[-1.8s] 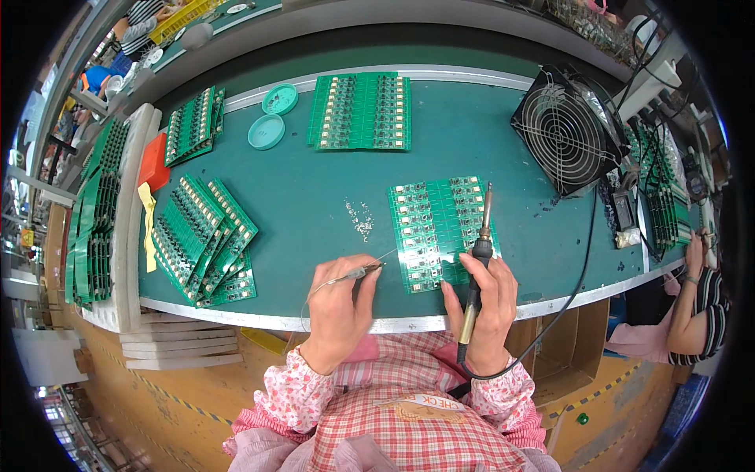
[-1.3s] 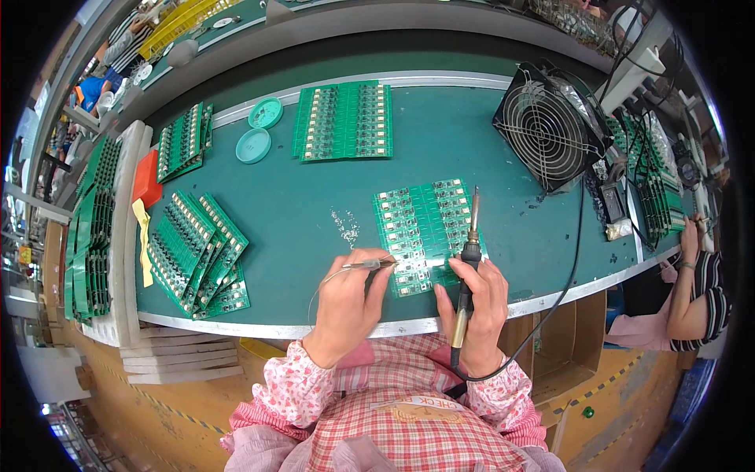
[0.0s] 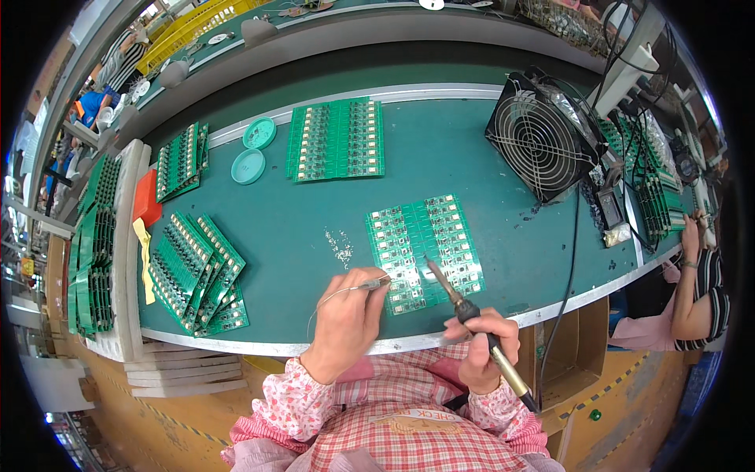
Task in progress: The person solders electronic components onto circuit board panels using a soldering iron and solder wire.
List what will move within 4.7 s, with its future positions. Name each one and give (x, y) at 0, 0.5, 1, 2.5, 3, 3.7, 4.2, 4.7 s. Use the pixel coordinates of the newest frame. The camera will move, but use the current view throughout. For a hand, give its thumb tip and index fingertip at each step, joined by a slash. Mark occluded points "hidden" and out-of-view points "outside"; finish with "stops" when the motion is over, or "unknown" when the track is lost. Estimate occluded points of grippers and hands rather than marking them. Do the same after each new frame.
soldering iron: (467, 312) (462, 319) (450, 317) (454, 313) (449, 314) (461, 300) (464, 296) (468, 300)
metal tweezers: (369, 284) (371, 285) (372, 285) (372, 286) (371, 285) (335, 276) (313, 279) (312, 285)
thin solder wire: (329, 296) (329, 297) (330, 297) (329, 297) (329, 297) (307, 306) (287, 297) (285, 302)
left hand: (382, 290)/(383, 281) (382, 291)/(383, 282) (382, 289)/(383, 281) (383, 289)/(384, 280) (382, 291)/(382, 284) (353, 294)/(352, 277) (331, 286)/(326, 274) (332, 291)/(328, 281)
right hand: (463, 333)/(469, 319) (465, 342)/(465, 329) (456, 327)/(455, 320) (455, 325)/(455, 321) (447, 328)/(448, 322) (469, 316)/(465, 308) (471, 312)/(468, 305) (476, 318)/(474, 307)

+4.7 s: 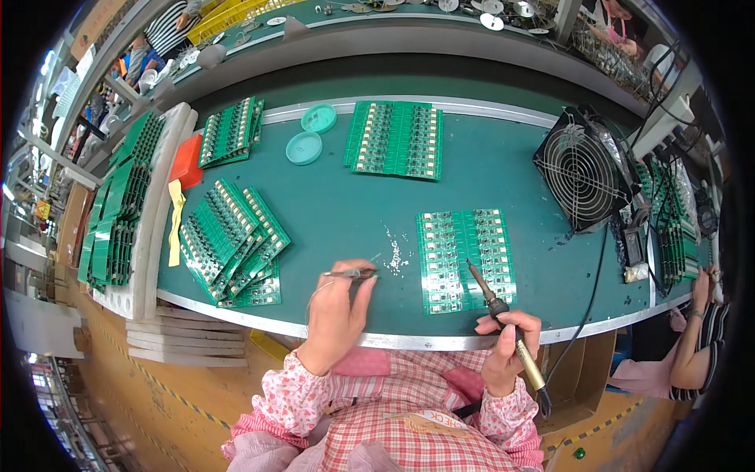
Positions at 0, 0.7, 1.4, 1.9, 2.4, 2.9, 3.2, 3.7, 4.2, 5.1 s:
soldering iron: (499, 309) (501, 310) (502, 312) (497, 309) (496, 311) (496, 312) (497, 314) (490, 331) (484, 329) (473, 330)
metal tweezers: (352, 274) (352, 264) (353, 265) (391, 289) (400, 290) (403, 288) stops
thin solder wire: (322, 287) (319, 276) (322, 276) (355, 296) (362, 295) stops
left hand: (370, 283)/(368, 272) (367, 269)/(367, 263) (368, 270)/(369, 262) (406, 295)/(412, 288) (414, 297)/(419, 288) (415, 296)/(419, 289) stops
right hand: (504, 327)/(502, 317) (507, 331)/(506, 319) (507, 332)/(506, 320) (500, 327)/(498, 317) (497, 328)/(498, 319) (497, 329)/(497, 320) (499, 332)/(498, 322) (492, 350)/(492, 339) (489, 347)/(487, 338) (476, 341)/(476, 336)

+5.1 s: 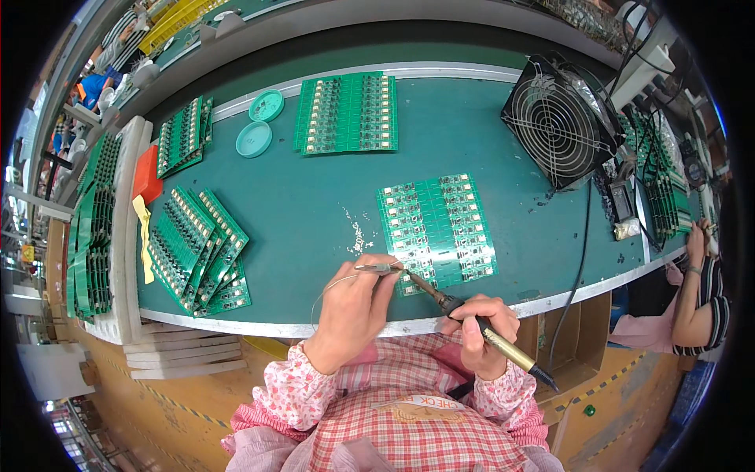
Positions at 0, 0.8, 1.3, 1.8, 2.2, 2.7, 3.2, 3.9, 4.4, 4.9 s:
soldering iron: (454, 308) (471, 299) (478, 284) stops
metal tweezers: (377, 269) (375, 265) (283, 256) (299, 252) (305, 253) (307, 255) (291, 232) (245, 160) (286, 246) (326, 262)
thin solder wire: (332, 282) (331, 281) (288, 257) (273, 280) (275, 277) (277, 277) (259, 275) (256, 155) (267, 262) (294, 281)
left hand: (391, 278)/(389, 275) (390, 276)/(390, 269) (312, 260)/(307, 248) (324, 257)/(319, 249) (325, 255)/(322, 247) (328, 257)/(326, 251) (310, 232)/(309, 226) (270, 164)/(265, 162) (311, 252)/(305, 240) (346, 267)/(344, 258)
right hand: (459, 319)/(458, 313) (479, 312)/(476, 305) (490, 298)/(484, 290) stops

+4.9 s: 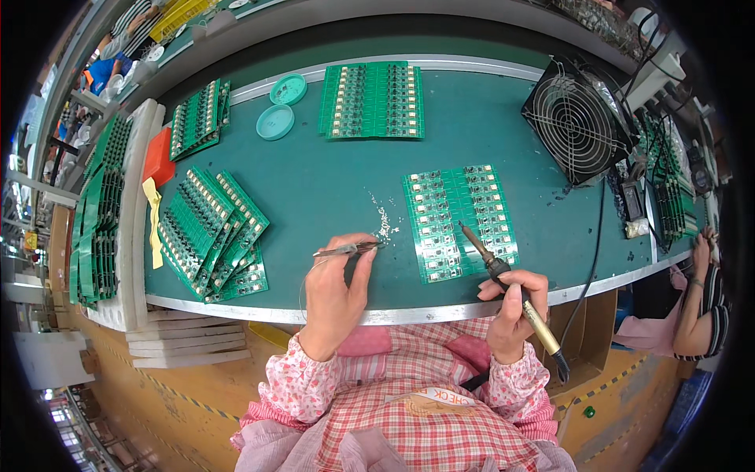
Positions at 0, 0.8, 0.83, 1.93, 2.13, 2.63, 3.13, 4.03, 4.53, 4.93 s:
soldering iron: (499, 270) (500, 272) (500, 272) (499, 278) (498, 278) (498, 287) (491, 315) (482, 306) stops
metal tweezers: (348, 249) (346, 254) (345, 254) (391, 276) (391, 278) (393, 278) (397, 277) (401, 280) stops
thin solder wire: (315, 267) (313, 270) (313, 270) (353, 288) (354, 289) (355, 289) (356, 288) (362, 289) stops
left hand: (369, 254)/(367, 245) (365, 254)/(365, 246) (365, 254)/(365, 245) (407, 277)/(412, 268) (408, 278)/(413, 269) (411, 278)/(415, 268) (412, 279)/(417, 268) stops
right hand: (510, 287)/(504, 277) (510, 289)/(506, 279) (510, 289)/(506, 279) (503, 292)/(500, 284) (502, 293)/(499, 285) (503, 303)/(500, 293) (494, 333)/(490, 323) (487, 317)/(482, 313) (478, 328)/(477, 320) (487, 328)/(484, 319)

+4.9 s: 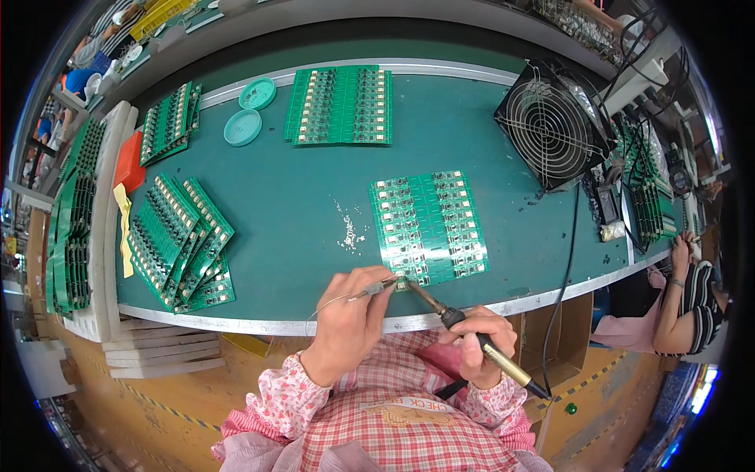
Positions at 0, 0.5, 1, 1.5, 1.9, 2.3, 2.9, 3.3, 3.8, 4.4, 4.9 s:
soldering iron: (455, 320) (524, 327) (630, 247) (615, 250) (626, 194) (621, 177) stops
metal tweezers: (373, 289) (369, 286) (344, 287) (356, 296) (344, 288) (349, 286) (367, 276) (372, 283) (364, 287) (416, 341) (324, 288)
thin solder wire: (330, 302) (326, 301) (325, 292) (328, 300) (321, 292) (327, 290) (334, 287) (338, 296) (330, 299) (359, 329) (291, 297)
left hand: (386, 289)/(390, 277) (380, 288)/(384, 277) (373, 291)/(375, 277) (377, 297)/(381, 287) (372, 291)/(375, 278) (373, 285)/(373, 274) (386, 282)/(386, 269) (393, 286)/(394, 273) (382, 286)/(386, 276) (406, 330)/(438, 317) (345, 292)/(349, 283)
right hand: (459, 336)/(456, 327) (537, 345)/(532, 331) (625, 236)/(627, 222) (612, 248)/(618, 238) (632, 191)/(626, 188) (698, 276)/(696, 266) (610, 292)/(606, 275) (588, 328)/(590, 310) (584, 351)/(595, 336) (433, 331)/(448, 329) (644, 207)/(631, 194)

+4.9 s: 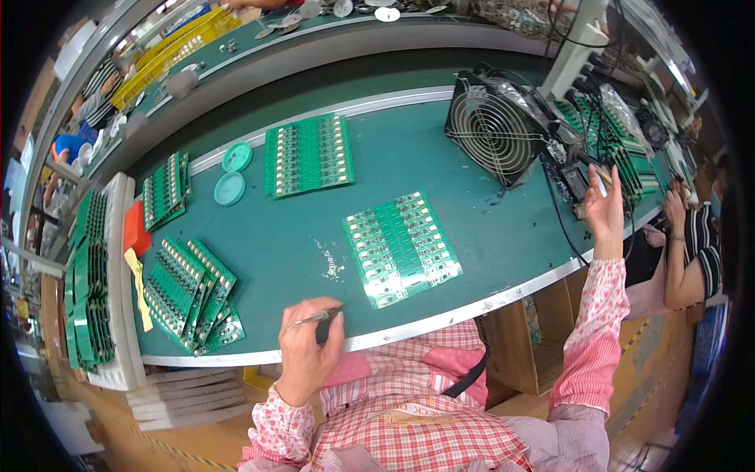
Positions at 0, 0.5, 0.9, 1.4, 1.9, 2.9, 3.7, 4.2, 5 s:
soldering iron: (580, 157) (609, 217) (459, 262) (453, 260) (451, 262) (452, 263) (464, 310) (462, 322) (444, 339)
metal tweezers: (316, 317) (309, 320) (307, 315) (308, 298) (308, 300) (316, 307) (342, 323) (349, 323) (352, 325)
thin solder wire: (289, 329) (282, 333) (285, 327) (284, 315) (285, 315) (288, 324) (314, 334) (320, 336) (321, 336)
left hand: (335, 318)/(336, 310) (331, 320)/(328, 310) (329, 315)/(327, 302) (328, 299)/(324, 290) (329, 298)/(325, 289) (331, 301)/(330, 291) (358, 320)/(357, 310) (362, 320)/(365, 310) (365, 320)/(368, 310)
right hand: (614, 172)/(598, 164) (630, 225)/(617, 215) (458, 289)/(459, 278) (447, 289)/(449, 274) (445, 293)/(449, 278) (445, 294)/(449, 279) (458, 331)/(468, 317) (456, 343)/(467, 330) (444, 359)/(450, 345)

